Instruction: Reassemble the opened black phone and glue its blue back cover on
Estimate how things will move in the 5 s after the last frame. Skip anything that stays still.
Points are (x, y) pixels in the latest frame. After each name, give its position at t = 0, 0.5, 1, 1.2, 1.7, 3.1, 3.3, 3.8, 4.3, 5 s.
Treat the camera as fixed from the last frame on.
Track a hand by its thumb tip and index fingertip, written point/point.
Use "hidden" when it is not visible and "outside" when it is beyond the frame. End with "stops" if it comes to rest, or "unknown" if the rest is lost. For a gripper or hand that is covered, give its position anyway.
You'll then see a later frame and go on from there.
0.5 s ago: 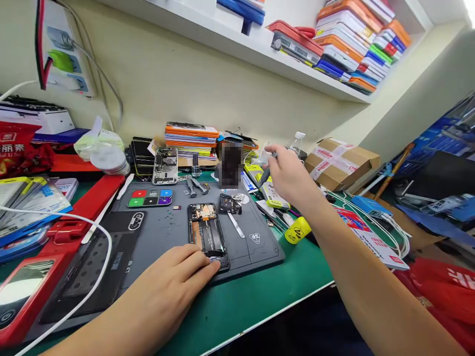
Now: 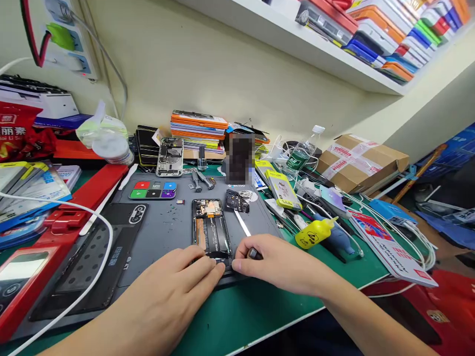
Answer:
gray precision screwdriver: (252, 254) (247, 249) (237, 234) (237, 234) (200, 187) (231, 220) stops
left hand: (200, 286)/(222, 272) (214, 276)/(225, 266) (209, 266)/(217, 255) (211, 265)/(218, 256) (213, 260)/(220, 253) (210, 257)/(217, 250) (208, 257)/(218, 249) (208, 255)/(212, 262) (208, 255)/(216, 254) (207, 257)/(218, 251)
right hand: (235, 265)/(242, 274) (232, 261)/(245, 264) (224, 250)/(235, 250) (225, 246)/(234, 245) (198, 170)/(208, 177) (225, 203)/(241, 201) (222, 206)/(237, 204) (224, 207)/(239, 203) (224, 210)/(240, 205) (225, 214)/(242, 209)

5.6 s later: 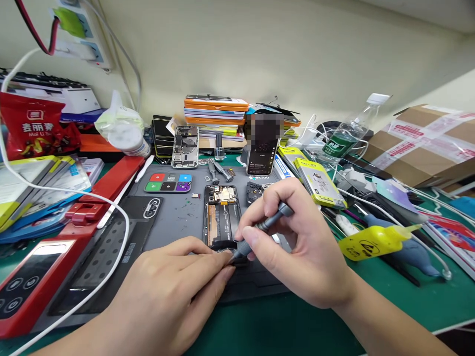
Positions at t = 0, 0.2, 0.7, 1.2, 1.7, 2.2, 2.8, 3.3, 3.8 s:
gray precision screwdriver: (258, 233) (267, 227) (272, 231) (264, 236) (252, 246) (251, 252) (250, 253) (254, 248) (250, 252)
left hand: (226, 271)/(237, 260) (231, 280)/(241, 259) (203, 279)/(237, 259) (216, 272)/(240, 259) (218, 276)/(239, 257) (225, 301)/(241, 265) (235, 308)/(240, 285) (231, 306)/(239, 286) (227, 312)/(242, 282)
right hand: (243, 226)/(270, 220) (257, 215)/(280, 209) (258, 232)/(268, 228) (258, 242)/(254, 237) (256, 238)/(257, 240) (256, 240)/(250, 243) (255, 240)/(250, 244) (251, 241)/(252, 237) (254, 240)/(251, 238)

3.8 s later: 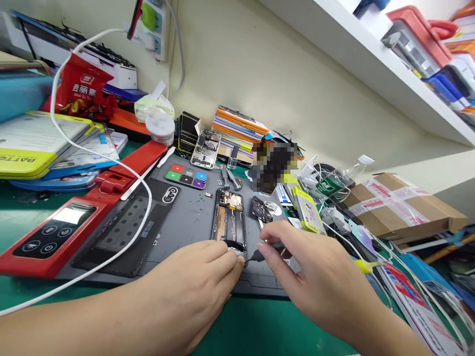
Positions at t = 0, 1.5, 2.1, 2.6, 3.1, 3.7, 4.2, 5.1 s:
gray precision screwdriver: (261, 253) (266, 228) (264, 234) (269, 235) (284, 243) (278, 244) (272, 243) (263, 244)
left hand: (226, 301)/(240, 279) (238, 272)/(240, 263) (233, 262)/(247, 260) (232, 262)/(246, 261) (238, 283)/(250, 270) (237, 291)/(249, 271) (238, 290)/(241, 277) (237, 288)/(238, 277)
right hand: (266, 244)/(263, 242) (267, 207)/(272, 214) (263, 215)/(268, 218) (266, 219)/(274, 220) (282, 231)/(285, 232) (276, 235)/(279, 233) (268, 244)/(264, 243) (270, 232)/(264, 232)

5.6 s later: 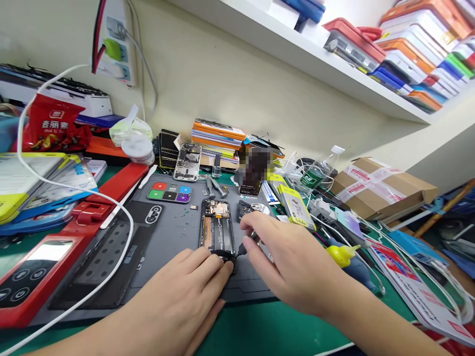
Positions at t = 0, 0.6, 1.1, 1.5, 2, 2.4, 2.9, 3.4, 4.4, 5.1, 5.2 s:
gray precision screwdriver: (246, 245) (247, 246) (249, 240) (215, 201) (205, 198) (245, 216) (238, 232) (238, 230) (257, 231) (242, 237) (241, 237)
left hand: (223, 294)/(230, 276) (217, 293)/(224, 284) (205, 291)/(229, 281) (211, 289)/(225, 278) (211, 280)/(221, 279) (208, 273)/(217, 270) (209, 265)/(217, 265) (209, 262)/(213, 268) (216, 274)/(222, 264) (206, 283)/(218, 286) (206, 283)/(217, 286)
right hand: (247, 237)/(246, 238) (250, 235)/(247, 237) (250, 231)/(246, 226) (211, 195)/(214, 195) (202, 195)/(203, 195) (241, 197)/(249, 200) (236, 214)/(243, 214) (235, 214)/(244, 216) (254, 222)/(255, 218) (242, 234)/(240, 228) (242, 235)/(240, 228)

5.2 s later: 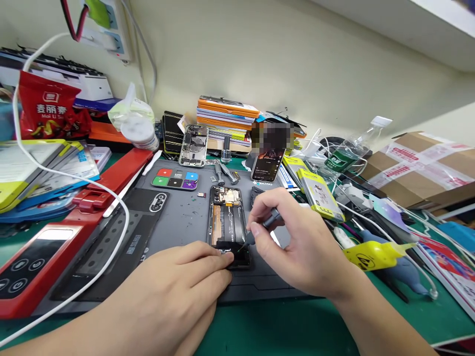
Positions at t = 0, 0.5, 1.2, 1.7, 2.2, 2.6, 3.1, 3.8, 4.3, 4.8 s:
left hand: (214, 282)/(228, 285) (214, 289)/(228, 285) (217, 298)/(231, 290) (215, 301)/(231, 290) (217, 303)/(234, 283) (216, 302)/(235, 282) (215, 302)/(235, 280) (213, 302)/(236, 279) stops
right hand: (257, 228)/(254, 221) (251, 231)/(246, 230) (253, 231)/(247, 235) (244, 231)/(246, 229) (246, 231)/(252, 232) (246, 229)/(251, 231) (249, 227)/(249, 227) (246, 225)/(255, 225) (252, 228)/(249, 227) (252, 228)/(250, 228)

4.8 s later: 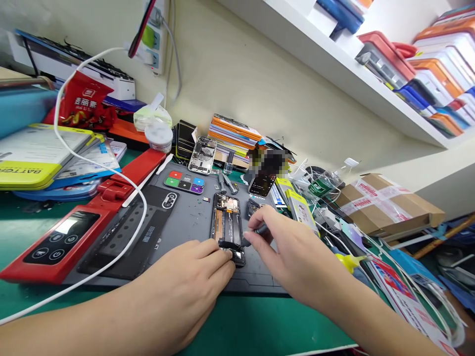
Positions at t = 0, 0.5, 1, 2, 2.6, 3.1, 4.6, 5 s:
gray precision screwdriver: (253, 235) (255, 231) (255, 231) (258, 229) (238, 204) (223, 194) (261, 246) (262, 246)
left hand: (218, 288)/(236, 272) (219, 288)/(237, 272) (219, 287)/(234, 274) (217, 286)/(235, 271) (217, 288)/(231, 271) (216, 294)/(224, 280) (214, 292)/(223, 283) (215, 288)/(221, 276)
right hand: (253, 231)/(252, 230) (247, 233)/(252, 230) (248, 231)/(252, 227) (257, 221)/(257, 220) (232, 203)/(236, 195) (218, 192)/(220, 186) (258, 229)/(266, 231) (258, 234)/(265, 232)

